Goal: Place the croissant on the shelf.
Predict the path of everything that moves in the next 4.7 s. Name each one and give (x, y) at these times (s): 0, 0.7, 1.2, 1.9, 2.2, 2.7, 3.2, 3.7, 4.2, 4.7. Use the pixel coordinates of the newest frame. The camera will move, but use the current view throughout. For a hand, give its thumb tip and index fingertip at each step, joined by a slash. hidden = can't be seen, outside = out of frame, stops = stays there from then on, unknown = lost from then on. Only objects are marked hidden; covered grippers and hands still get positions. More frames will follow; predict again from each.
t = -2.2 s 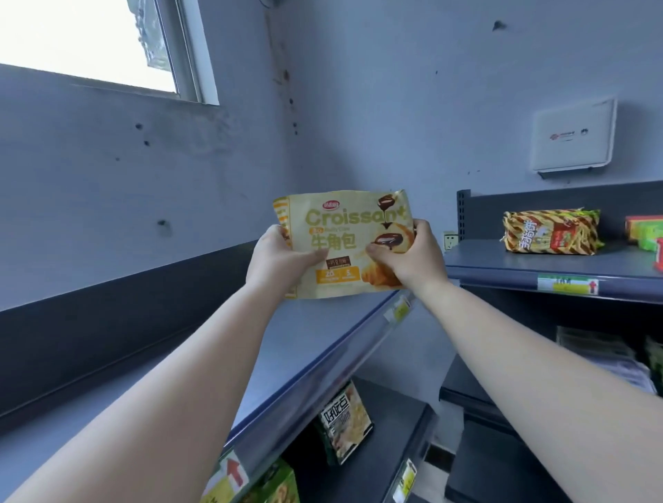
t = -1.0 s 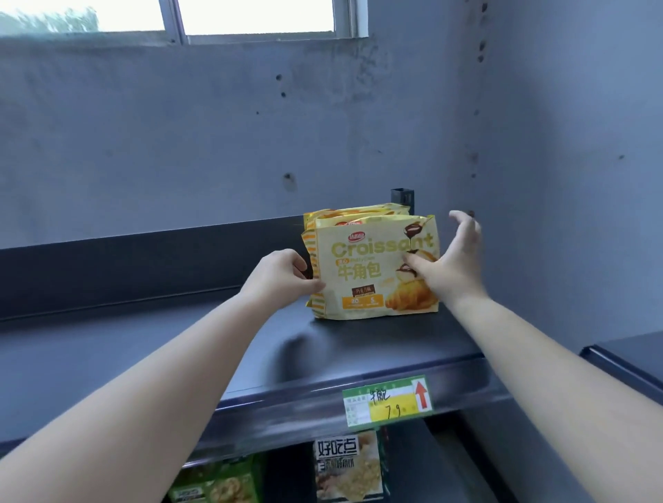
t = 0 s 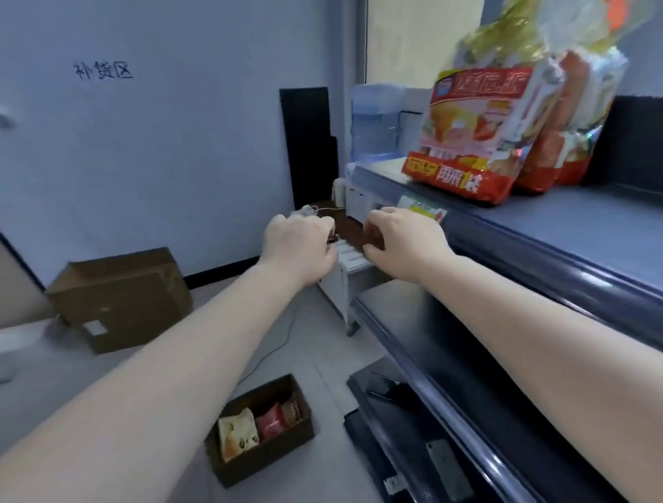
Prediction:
yellow croissant pack: (238, 434) (238, 434) (231, 431) (237, 433) (238, 444) (244, 448) (241, 434) (179, 306) (177, 167) (243, 125)
left hand: (336, 236)/(329, 228) (193, 358)/(191, 357) (218, 425)/(210, 428) (221, 420)/(221, 419) (227, 433)/(219, 438) (223, 441)/(225, 445) (219, 432)/(222, 433) (162, 311)/(165, 310) (155, 186)/(146, 185) (221, 140)/(221, 122)
right hand: (365, 239)/(366, 226) (226, 341)/(229, 334) (238, 412)/(247, 407) (229, 417)/(230, 419) (241, 421)/(246, 417) (243, 429)/(251, 427) (236, 412)/(244, 408) (190, 303)/(212, 300) (186, 177)/(198, 174) (238, 130)/(273, 123)

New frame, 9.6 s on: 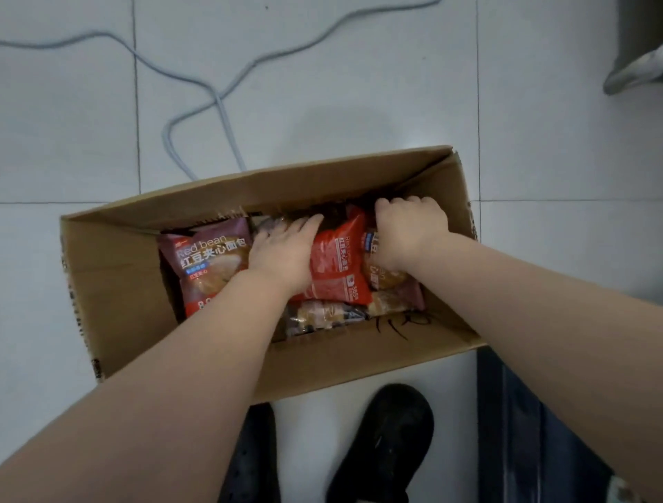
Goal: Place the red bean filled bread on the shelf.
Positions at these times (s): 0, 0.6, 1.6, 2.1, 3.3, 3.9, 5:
red bean bread packet: (334, 264) (305, 294) hidden hidden hidden hidden hidden
left hand: (315, 262)/(317, 203) (297, 308)/(297, 248) unknown
right hand: (370, 246)/(379, 209) (373, 291)/(395, 245) unknown

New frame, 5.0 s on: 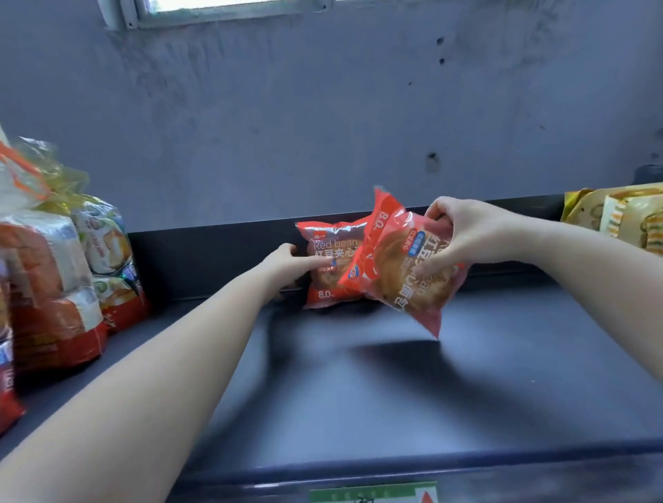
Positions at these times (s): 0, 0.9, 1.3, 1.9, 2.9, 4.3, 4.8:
red bean bread packet: (334, 261) (345, 235) stops
red bean bread packet: (406, 262) (354, 276) (350, 291) hidden hidden hidden hidden
left hand: (332, 255)/(313, 252) (341, 280)/(323, 269) (309, 270)/(285, 262) unknown
right hand: (411, 278)/(419, 232) (358, 274)/(369, 282) (358, 262)/(392, 229) outside outside outside outside

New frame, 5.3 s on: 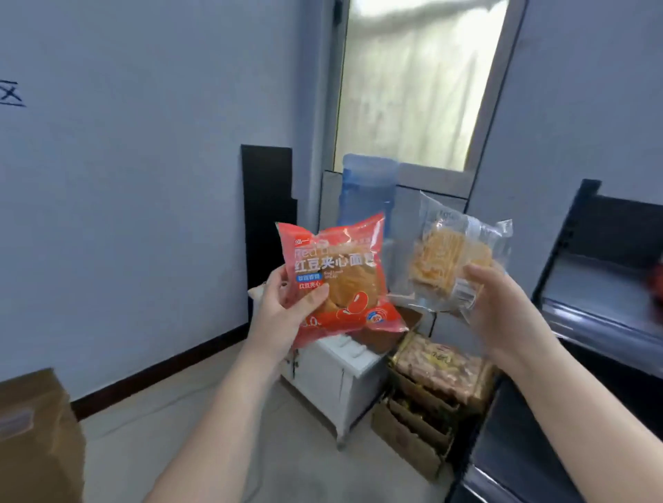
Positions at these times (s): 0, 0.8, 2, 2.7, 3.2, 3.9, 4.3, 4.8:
red bean bread packet: (340, 280) outside outside outside outside outside outside hidden
clear-wrapped toast packet: (453, 259) hidden hidden hidden hidden outside hidden hidden
left hand: (334, 292)/(311, 270) outside outside unknown

